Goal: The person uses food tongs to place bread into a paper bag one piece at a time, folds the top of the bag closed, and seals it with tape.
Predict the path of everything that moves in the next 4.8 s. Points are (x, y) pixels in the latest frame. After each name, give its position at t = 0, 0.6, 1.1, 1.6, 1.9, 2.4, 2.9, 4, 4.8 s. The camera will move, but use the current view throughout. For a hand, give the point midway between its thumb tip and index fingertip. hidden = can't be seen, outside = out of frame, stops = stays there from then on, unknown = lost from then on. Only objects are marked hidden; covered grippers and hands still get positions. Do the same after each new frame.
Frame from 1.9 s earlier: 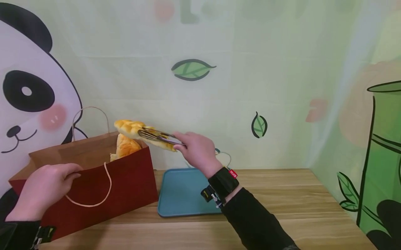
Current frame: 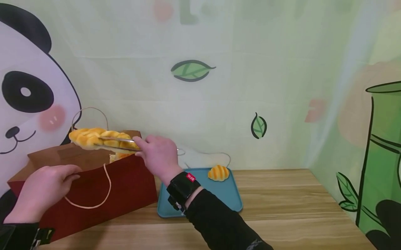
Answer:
metal food tongs: (122, 144) (125, 143) (131, 144) (138, 145) (144, 147) (151, 149) (161, 151) (185, 157) (203, 164)
right hand: (138, 145) (139, 145) (146, 148) (151, 149) (155, 151) (161, 152) (168, 154) (191, 160) (206, 167)

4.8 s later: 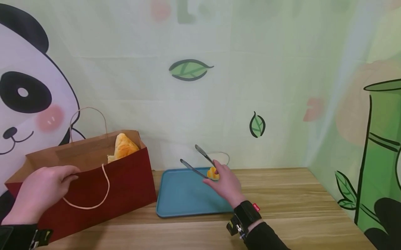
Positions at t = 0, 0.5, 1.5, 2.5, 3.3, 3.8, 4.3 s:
metal food tongs: (202, 163) (211, 167) (224, 174) (224, 177) stops
right hand: (205, 167) (214, 169) (225, 174) (227, 178) stops

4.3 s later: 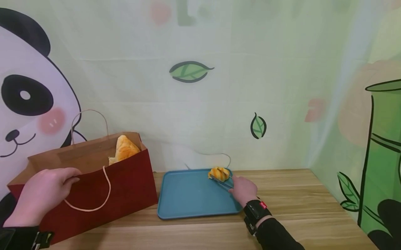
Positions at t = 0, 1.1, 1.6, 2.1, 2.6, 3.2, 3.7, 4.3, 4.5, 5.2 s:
metal food tongs: (226, 181) (227, 179) (229, 177) (230, 175) (226, 173) (216, 171) (207, 167) (196, 160) (191, 157) (177, 147)
small striped croissant: (219, 174) (220, 173) (221, 172) (221, 171) (216, 170) (204, 166) (195, 162) (182, 155) (176, 152) (159, 141)
right hand: (226, 180) (229, 180) (231, 179) (231, 181) (226, 179) (217, 177) (210, 172) (200, 168) (196, 165) (183, 154)

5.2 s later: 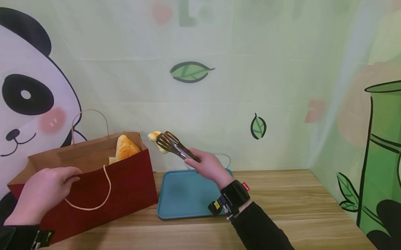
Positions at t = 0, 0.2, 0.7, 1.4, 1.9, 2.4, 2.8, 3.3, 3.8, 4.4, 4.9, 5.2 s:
metal food tongs: (177, 147) (171, 146) (162, 144) (145, 143) (138, 147) (133, 149) (136, 147) (149, 148) (160, 149) (171, 153) (182, 156) (192, 158)
small striped croissant: (160, 141) (152, 141) (142, 138) (122, 136) (115, 140) (113, 143) (92, 172) stops
right hand: (183, 154) (177, 154) (170, 153) (156, 150) (149, 155) (145, 158) (147, 156) (157, 156) (166, 158) (175, 160) (186, 161) (194, 163)

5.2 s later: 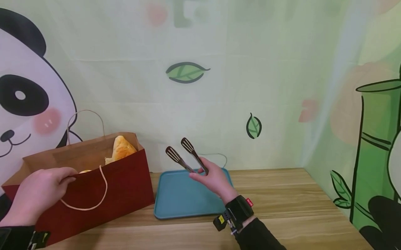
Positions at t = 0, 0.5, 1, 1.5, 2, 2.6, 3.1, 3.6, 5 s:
metal food tongs: (188, 158) (203, 161) (218, 166) (231, 171) (241, 176) (247, 181) (248, 185) stops
left hand: (84, 174) (84, 174) (84, 174) (83, 174) (84, 174) (83, 174) (84, 174) (84, 173) (105, 158)
right hand: (190, 163) (205, 167) (219, 171) (228, 176) (238, 181) (247, 183) (248, 187) stops

